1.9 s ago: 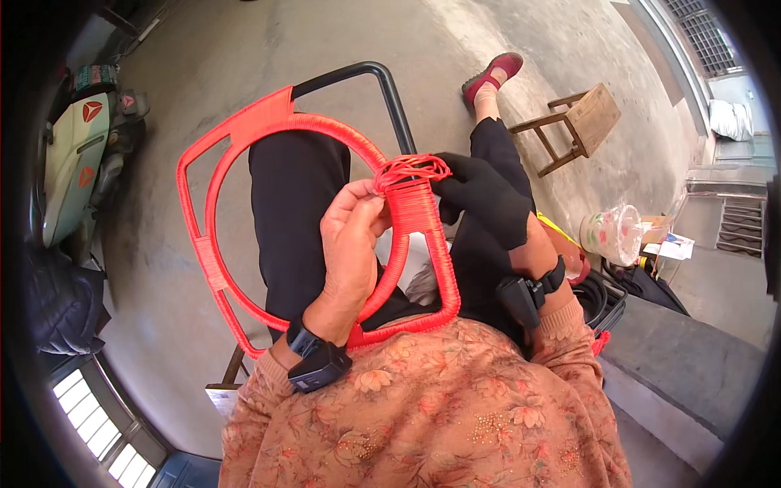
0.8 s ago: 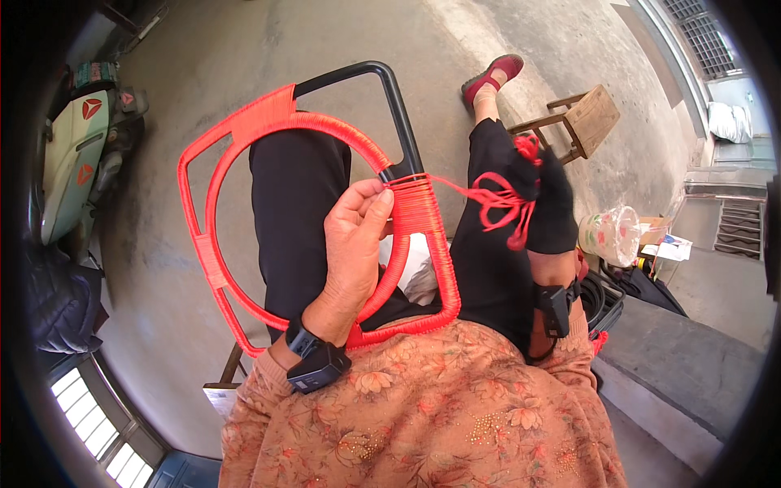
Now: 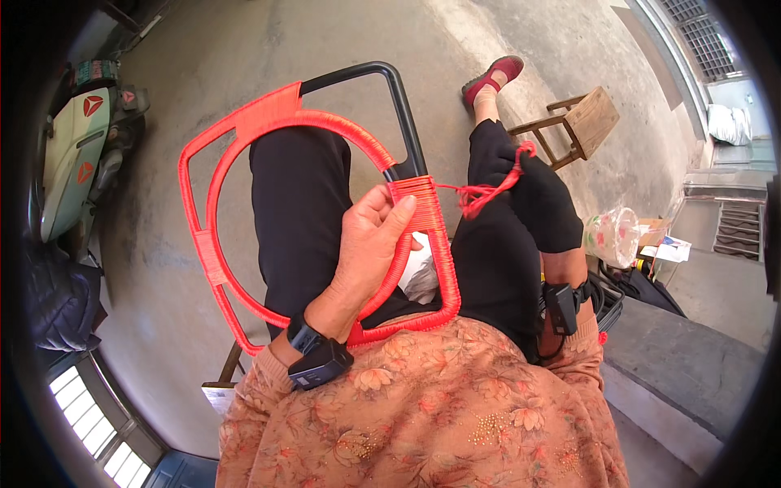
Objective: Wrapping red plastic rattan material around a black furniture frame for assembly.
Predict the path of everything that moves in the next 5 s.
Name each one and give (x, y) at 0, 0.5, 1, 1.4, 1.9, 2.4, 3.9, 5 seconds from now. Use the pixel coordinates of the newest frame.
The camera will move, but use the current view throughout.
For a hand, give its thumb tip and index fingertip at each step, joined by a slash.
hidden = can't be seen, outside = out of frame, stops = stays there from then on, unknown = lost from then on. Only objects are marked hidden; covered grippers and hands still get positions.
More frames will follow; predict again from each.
black metal frame partly wrapped in red rattan: (314, 215) (322, 211) (311, 209) (312, 189) stops
bundle of red plastic rattan strand: (498, 183) (548, 165) (548, 179) (529, 210) (512, 194) (480, 172) (448, 92) (538, 105)
left hand: (408, 196)/(414, 194) (429, 205)/(433, 198) (375, 192)/(369, 177) (445, 214)/(457, 184) (462, 199)/(470, 202) (433, 179)/(442, 147) (401, 108)/(402, 105) (396, 141)/(397, 121)
right hand: (516, 161)/(504, 151) (557, 152)/(554, 144) (584, 160)/(565, 146) (582, 174)/(554, 164) (564, 166)/(536, 157) (528, 135)/(500, 137) (483, 66)/(464, 72) (527, 110)/(513, 109)

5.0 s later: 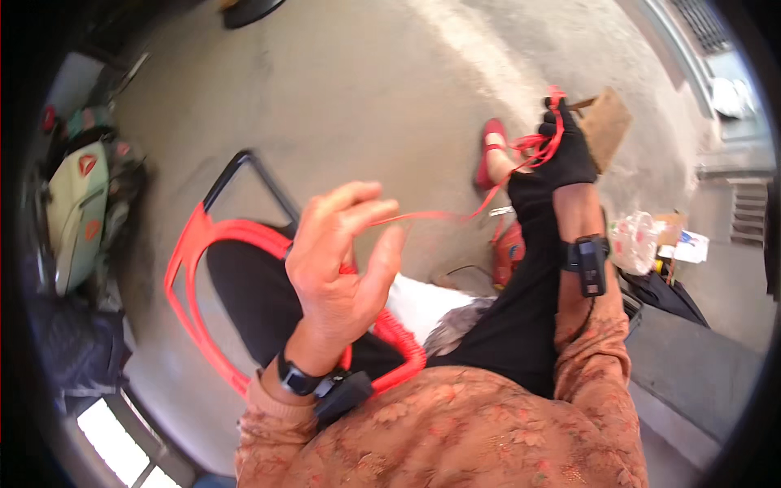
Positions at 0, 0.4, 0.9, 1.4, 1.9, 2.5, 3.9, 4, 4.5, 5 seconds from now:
black metal frame partly wrapped in red rattan: (275, 290) (281, 301) (297, 303) (311, 311) (307, 306) (300, 314) stops
bundle of red plastic rattan strand: (543, 138) (492, 141) (424, 245) (451, 279) (440, 297) (347, 288) (456, 245) (455, 243) (480, 194) (369, 244)
left hand: (392, 233)/(390, 214) (305, 267)/(311, 253) (360, 270)/(369, 273) (393, 290)/(401, 299) (375, 273)/(390, 270) (361, 295)/(355, 289) (371, 273)/(383, 274) (377, 271)/(390, 274) (372, 263)/(389, 268) (355, 269)/(361, 269)
right hand: (532, 146)/(516, 144) (494, 152)/(482, 143) (400, 241)/(406, 247) (432, 281)/(433, 284) (450, 314)/(443, 292) (393, 288)/(367, 273) (460, 193)/(460, 218) (464, 196)/(463, 227) (485, 198)/(482, 189) (409, 290)/(395, 267)

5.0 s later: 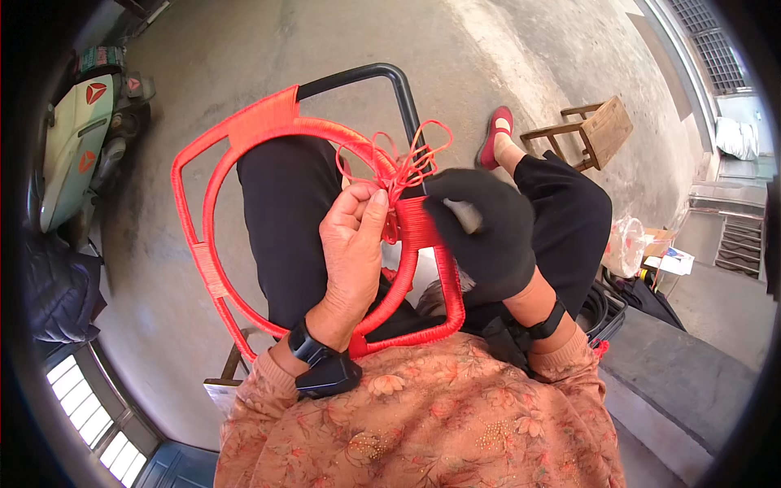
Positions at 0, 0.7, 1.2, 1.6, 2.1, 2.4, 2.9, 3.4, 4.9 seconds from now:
bundle of red plastic rattan strand: (395, 171) (381, 166) (376, 167) (542, 163) (455, 201) (479, 238) (451, 239) (387, 172) (475, 157)
left hand: (377, 194)/(382, 195) (383, 200)/(395, 189) (387, 196)/(395, 191) (383, 194)/(395, 183) (395, 201)/(395, 195) (403, 202)/(401, 201) (395, 204)/(403, 203) (361, 199)/(360, 194) (394, 193)/(410, 192)
right hand: (434, 213)/(425, 188) (468, 165)/(452, 173) (427, 199)/(417, 201) (534, 178)/(527, 154) (452, 202)/(451, 210) (453, 253)/(455, 256) (454, 257)/(444, 238) (465, 161)/(465, 114) (480, 155)/(481, 152)

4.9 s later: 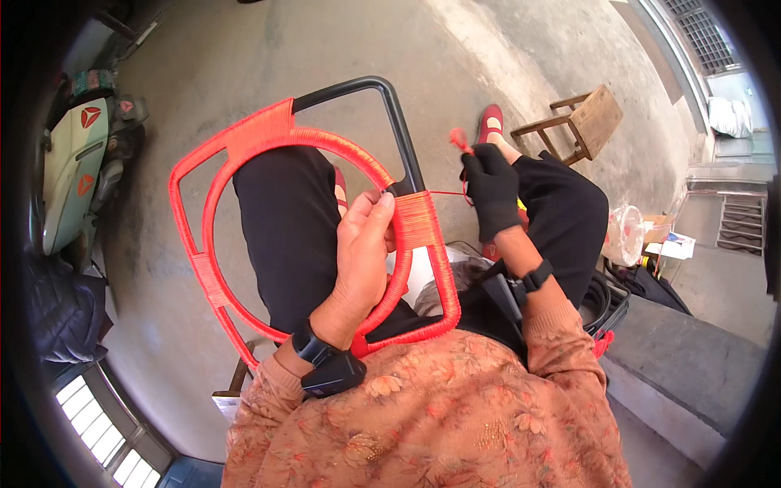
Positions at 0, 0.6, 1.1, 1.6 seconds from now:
bundle of red plastic rattan strand: (464, 156) (397, 174) (392, 172) (397, 182)
left hand: (383, 197)/(399, 196) (371, 200)/(372, 195) (378, 211)/(389, 203) (371, 204)/(394, 175)
right hand: (468, 154)/(470, 151) (451, 153)/(441, 153) (491, 137)/(469, 139) (426, 186)/(414, 185)

